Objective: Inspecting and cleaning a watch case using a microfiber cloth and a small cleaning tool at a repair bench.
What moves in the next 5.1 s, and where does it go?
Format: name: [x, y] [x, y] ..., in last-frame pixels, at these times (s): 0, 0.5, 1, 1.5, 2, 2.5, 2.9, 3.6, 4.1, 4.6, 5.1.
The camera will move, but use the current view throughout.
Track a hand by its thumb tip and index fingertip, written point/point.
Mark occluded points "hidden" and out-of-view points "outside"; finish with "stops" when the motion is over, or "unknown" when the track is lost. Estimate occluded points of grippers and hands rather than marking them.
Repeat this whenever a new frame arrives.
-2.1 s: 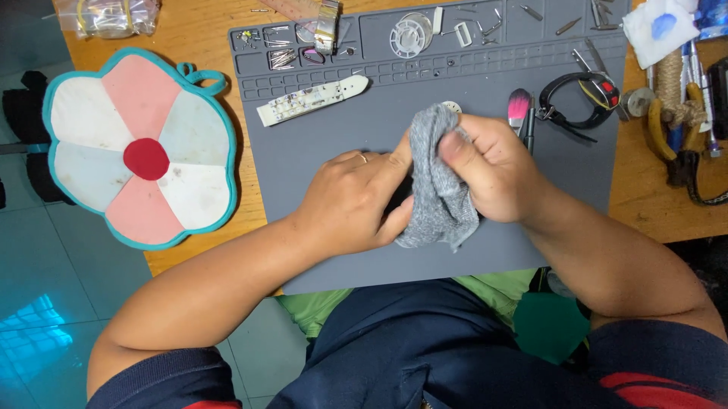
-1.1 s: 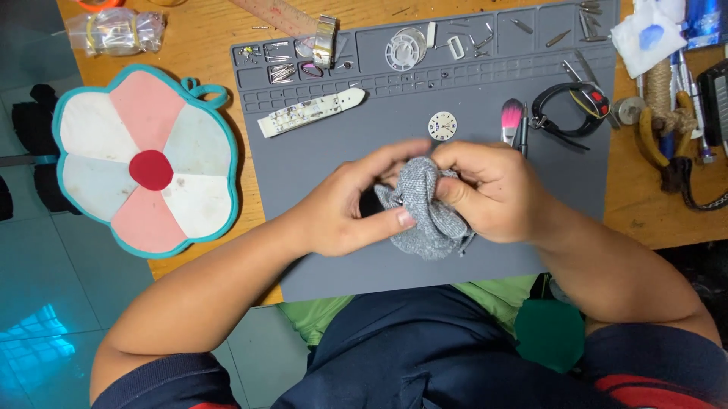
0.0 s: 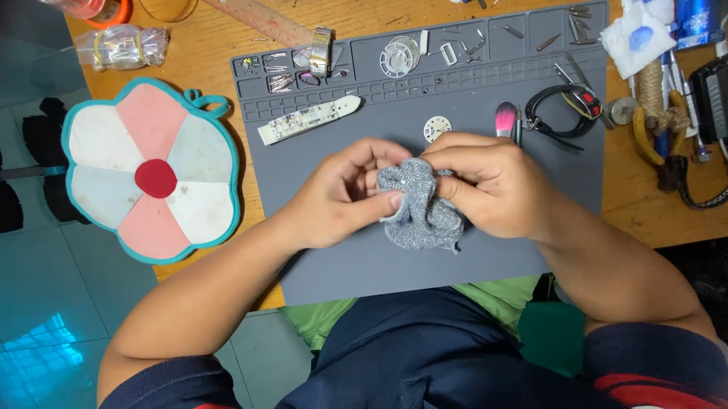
gray microfiber cloth: [419, 208] [420, 217] [416, 223] [410, 227] [406, 231] [413, 199] [418, 194] [403, 193] [409, 194] [423, 175] [420, 174]
left hand: [401, 202]/[407, 161] [398, 193]/[399, 175] [394, 201]/[394, 190] [386, 201]/[389, 201] [380, 196]/[384, 206] [394, 175]/[386, 165] [395, 180]/[394, 153] [395, 158]/[392, 172] [400, 175]/[397, 177] [385, 179]/[386, 187] [381, 186]/[397, 186]
right hand: [420, 183]/[412, 182] [426, 184]/[409, 175] [419, 193]/[408, 185] [411, 196]/[419, 199] [411, 194]/[425, 205] [411, 166]/[408, 166] [416, 163]/[422, 174] [395, 180]/[407, 188] [410, 182]/[422, 199] [498, 135]/[448, 112] [441, 187]/[445, 146]

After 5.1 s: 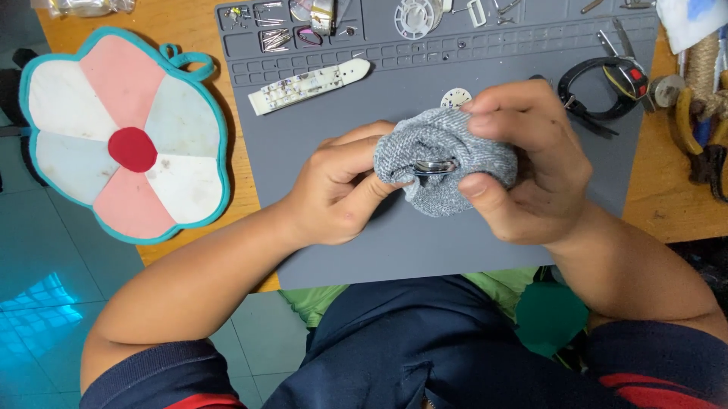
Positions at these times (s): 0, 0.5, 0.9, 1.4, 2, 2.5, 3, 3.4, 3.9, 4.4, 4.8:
gray microfiber cloth: [446, 159] [430, 164] [434, 169] [433, 175] [437, 170] [414, 169] [407, 163] [411, 148] [402, 164] [395, 147] [389, 139]
round silver watch case: [433, 168] [439, 179] [422, 161] [429, 159] [435, 148] [450, 194] [408, 282] [411, 233] [405, 283] [376, 236] [388, 228]
left hand: [400, 172]/[417, 171] [411, 178]/[415, 183] [391, 155]/[429, 145] [404, 155]/[439, 159] [410, 153]/[436, 157] [348, 174]/[343, 167] [358, 147]/[377, 151] [375, 132]/[392, 130] [353, 151]/[370, 131] [349, 178]/[352, 162] [346, 189]/[342, 196]
right hand: [470, 176]/[480, 126] [445, 175]/[444, 157] [438, 180]/[449, 147] [423, 190]/[446, 155] [436, 171]/[451, 147] [451, 198]/[472, 204] [426, 273]/[430, 256] [423, 210]/[432, 180] [418, 262]/[428, 229] [388, 227]/[397, 186] [391, 223]/[397, 180]

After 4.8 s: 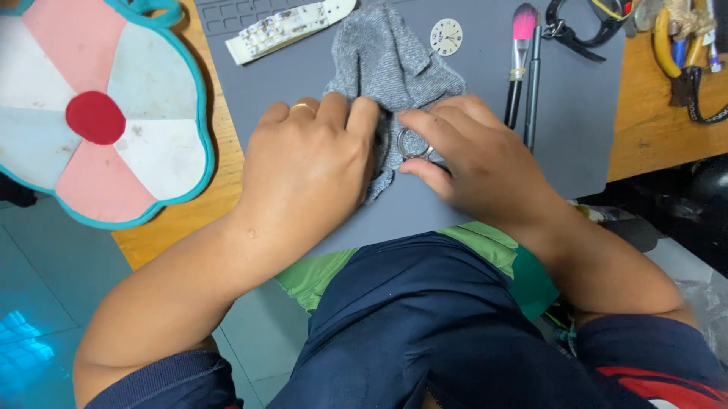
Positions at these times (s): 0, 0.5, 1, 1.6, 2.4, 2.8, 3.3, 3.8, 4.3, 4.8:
gray microfiber cloth: [387, 77] [415, 100] [369, 89] [346, 83] stops
round silver watch case: [415, 141] [415, 132] [416, 124] [414, 138] stops
blue hexagonal cylinder tool: hidden hidden hidden [481, 115] [461, 130] [452, 130] [451, 132] [465, 140] [481, 136] [444, 134]
left hand: [350, 130]/[347, 137] [416, 167]/[384, 127] [274, 71]/[298, 53] [439, 178]/[387, 148] [427, 224]/[433, 146] [425, 226]/[434, 147] [426, 224]/[434, 145] [423, 223]/[436, 143] [422, 224]/[433, 148] [418, 224]/[430, 150]

